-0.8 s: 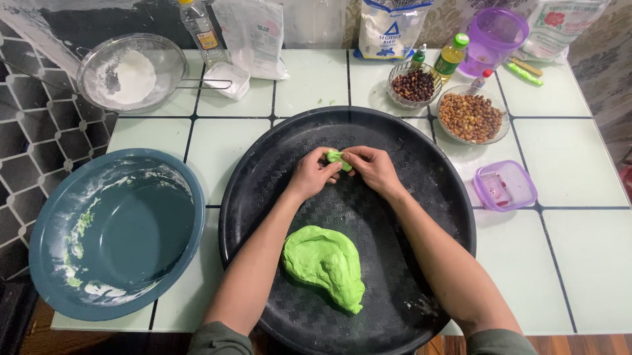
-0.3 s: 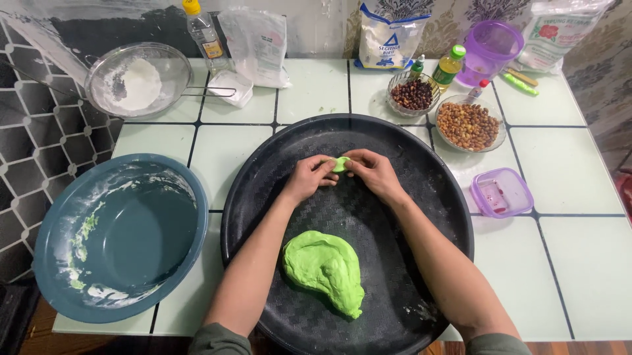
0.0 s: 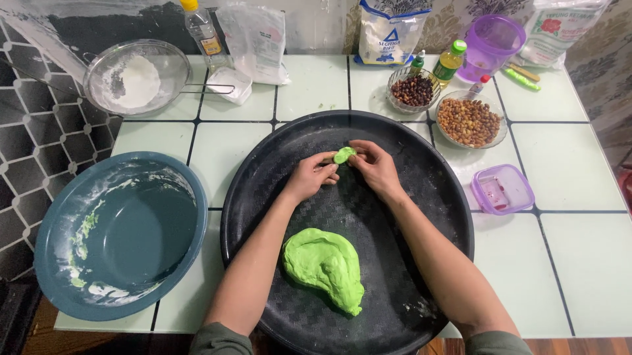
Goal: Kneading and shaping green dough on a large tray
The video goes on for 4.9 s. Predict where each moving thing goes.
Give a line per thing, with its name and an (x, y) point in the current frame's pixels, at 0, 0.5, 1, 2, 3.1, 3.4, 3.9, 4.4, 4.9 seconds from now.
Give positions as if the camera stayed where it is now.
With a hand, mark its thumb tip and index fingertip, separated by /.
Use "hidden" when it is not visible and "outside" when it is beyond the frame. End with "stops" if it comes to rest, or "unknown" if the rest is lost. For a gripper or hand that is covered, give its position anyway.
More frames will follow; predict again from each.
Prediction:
small piece of green dough: (344, 155) (323, 157) (355, 204) (356, 209) (337, 213) (341, 214) (342, 215) (336, 209) (338, 217)
left hand: (336, 167)/(337, 154) (325, 140)/(329, 125) (361, 194)/(374, 151) (352, 190)/(371, 179) (346, 221)/(337, 205) (334, 219)/(334, 204) (343, 222)/(335, 203) (340, 218)/(334, 202) (342, 235)/(347, 196)
right hand: (347, 157)/(350, 142) (323, 193)/(312, 168) (358, 210)/(359, 192) (496, 201)/(478, 183) (349, 213)/(344, 202) (354, 210)/(346, 196) (360, 203)/(346, 197) (349, 215)/(342, 200) (344, 214)/(341, 203)

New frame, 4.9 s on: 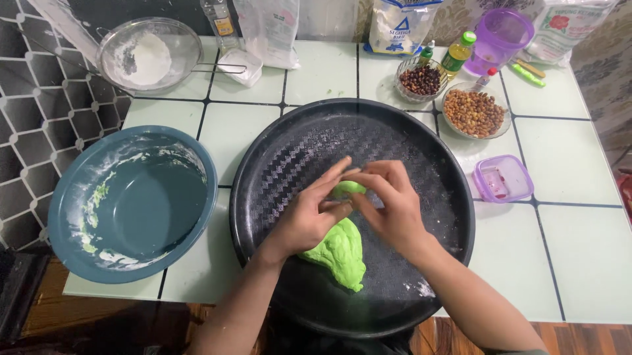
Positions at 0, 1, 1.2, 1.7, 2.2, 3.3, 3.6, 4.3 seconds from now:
small piece of green dough: (349, 188) (348, 187) (349, 194) (348, 199) (332, 161) (348, 181) (346, 159) hidden
left hand: (351, 205)/(358, 168) (352, 188)/(347, 194) (351, 194)/(349, 202) (345, 203)/(344, 200) (324, 166)/(335, 162) (345, 179)/(344, 172) (335, 158)/(348, 153) (325, 121)/(368, 102)
right hand: (354, 186)/(352, 174) (355, 196)/(353, 174) (356, 200)/(352, 178) (364, 197)/(356, 187) (335, 206)/(332, 176) (357, 185)/(356, 168) (351, 169)/(350, 147) (301, 202)/(306, 141)

